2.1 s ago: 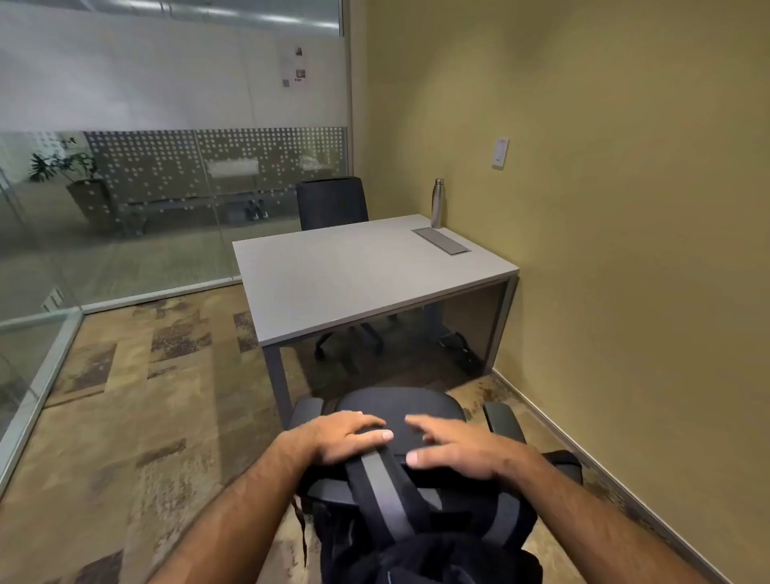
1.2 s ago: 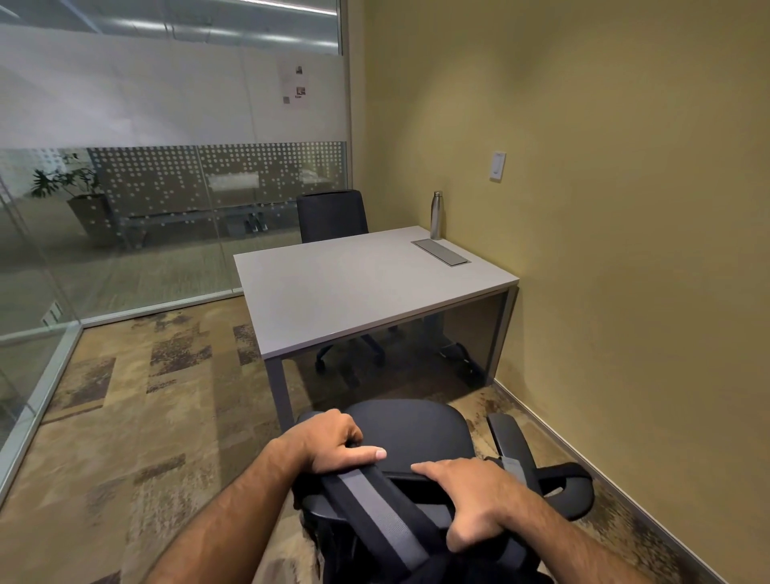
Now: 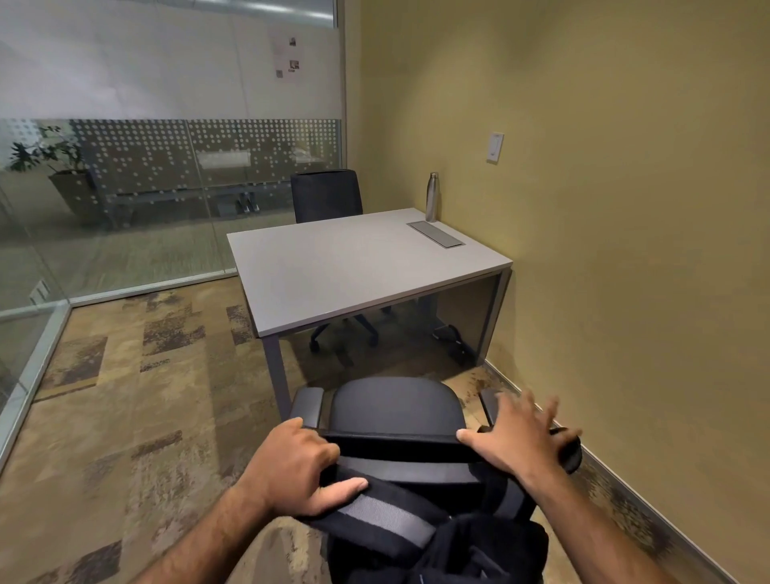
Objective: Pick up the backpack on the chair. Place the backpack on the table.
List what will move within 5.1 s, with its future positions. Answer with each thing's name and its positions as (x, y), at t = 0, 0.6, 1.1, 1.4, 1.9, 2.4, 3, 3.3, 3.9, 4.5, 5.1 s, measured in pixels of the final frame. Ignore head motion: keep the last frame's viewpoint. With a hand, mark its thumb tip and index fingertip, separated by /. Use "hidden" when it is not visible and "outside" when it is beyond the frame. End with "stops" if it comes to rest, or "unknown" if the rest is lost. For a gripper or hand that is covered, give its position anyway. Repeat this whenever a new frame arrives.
black backpack with gray-striped straps: (443, 554) (512, 582) (598, 572) (635, 537) (741, 506) outside (751, 496) (732, 456) (764, 434) (755, 400) (702, 298)
left hand: (363, 476)/(310, 476) (464, 529)/(401, 507) (594, 545)/(523, 511) (639, 557)/(585, 527) (755, 422)/(749, 410) outside outside outside/(768, 332) (743, 377)/(723, 341) (729, 347)/(709, 313) (674, 266)/(649, 244)
right hand: (459, 433)/(505, 398) (517, 440)/(551, 444) (601, 464)/(620, 471) (599, 409)/(654, 428) (698, 350)/(763, 395) outside outside outside outside outside (739, 272)/(759, 254)

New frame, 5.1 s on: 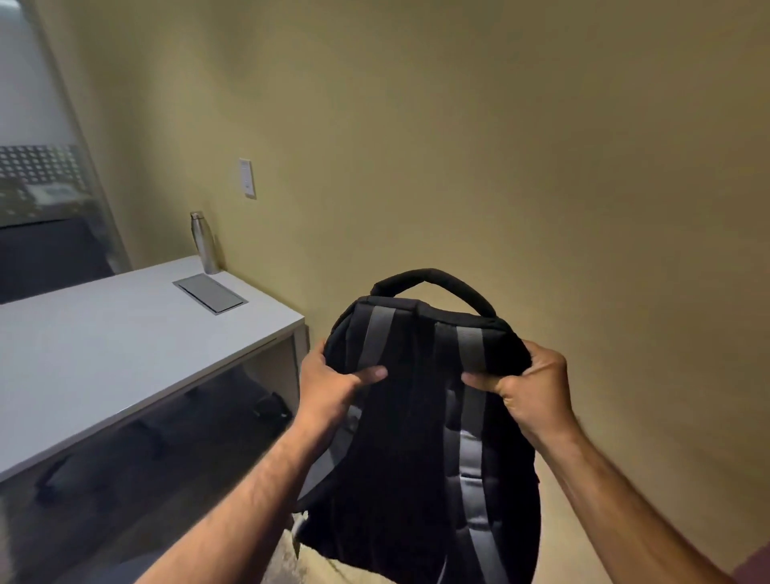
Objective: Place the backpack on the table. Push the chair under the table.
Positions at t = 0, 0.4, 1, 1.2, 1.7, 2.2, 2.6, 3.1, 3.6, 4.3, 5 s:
black backpack with gray-striped straps: (419, 440) (348, 344) (285, 283) (266, 265) (237, 250) (236, 254) (239, 260) stops
left hand: (386, 374)/(352, 339) (319, 291)/(292, 271) (252, 235)/(227, 221) (233, 221)/(211, 209) (214, 204)/(200, 190) (222, 214)/(214, 199) (230, 218)/(219, 207) (229, 218)/(216, 203) (247, 231)/(228, 220) (255, 285)/(227, 265) (234, 366)/(195, 341)
right hand: (459, 383)/(476, 353) (370, 294)/(377, 268) (299, 230)/(303, 214) (279, 216)/(280, 197) (248, 207)/(250, 191) (239, 218)/(247, 195) (245, 226)/(250, 213) (241, 219)/(264, 206) (255, 234)/(272, 214) (275, 283)/(290, 257) (271, 348)/(286, 309)

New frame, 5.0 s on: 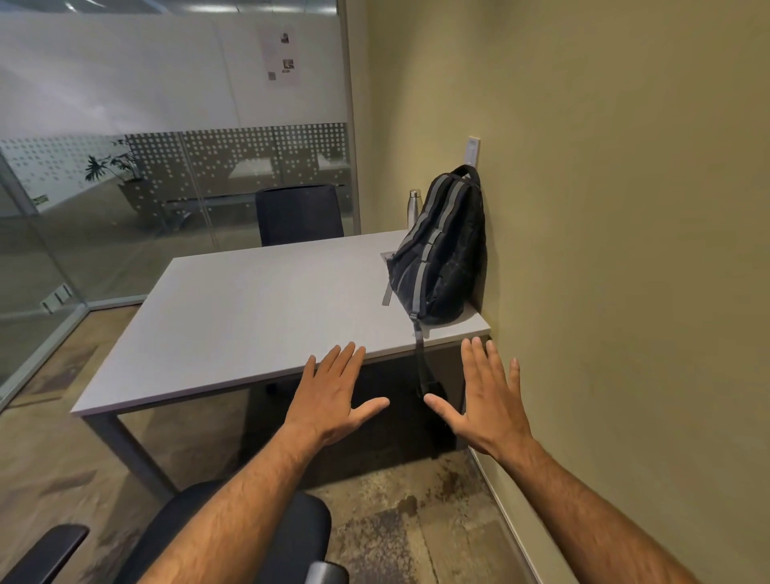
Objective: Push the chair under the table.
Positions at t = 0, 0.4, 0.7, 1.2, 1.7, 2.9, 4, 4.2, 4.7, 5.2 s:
black office chair with armrests: (259, 554) (259, 554) (259, 554) (259, 554) outside outside outside outside outside (202, 491)
left hand: (387, 395)/(361, 346) (308, 500)/(289, 423) (167, 563)/(163, 466) outside outside outside outside outside outside/(97, 561) (142, 537)/(142, 446)
right hand: (431, 392)/(465, 339) (370, 483)/(416, 405) (232, 559)/(304, 452) outside unknown

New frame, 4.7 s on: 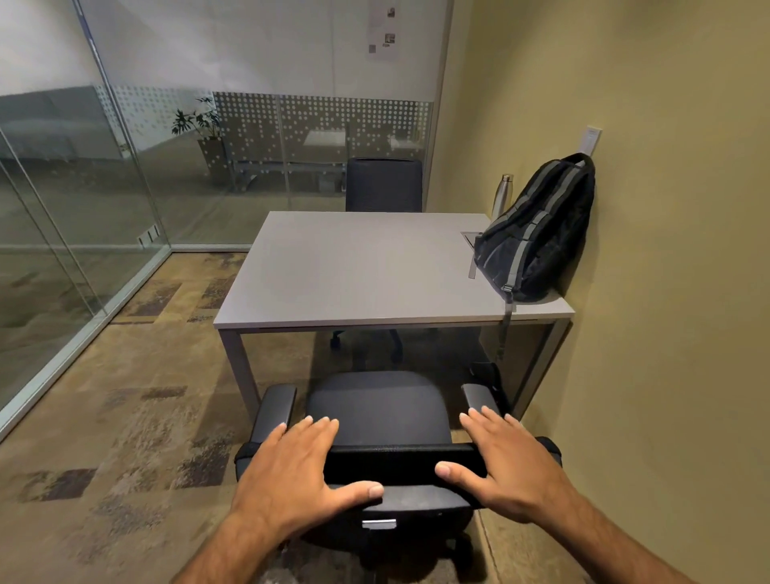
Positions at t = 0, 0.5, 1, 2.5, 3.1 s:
black office chair with armrests: (380, 452) (380, 376) (375, 341) (386, 287) (381, 292)
left hand: (378, 483)/(337, 407) (377, 394)/(342, 340) (375, 339)/(345, 302) (374, 272)/(349, 251) (374, 261)/(352, 240)
right hand: (441, 461)/(457, 404) (426, 380)/(450, 334) (418, 329)/(441, 297) (408, 260)/(423, 243) (424, 229)/(433, 218)

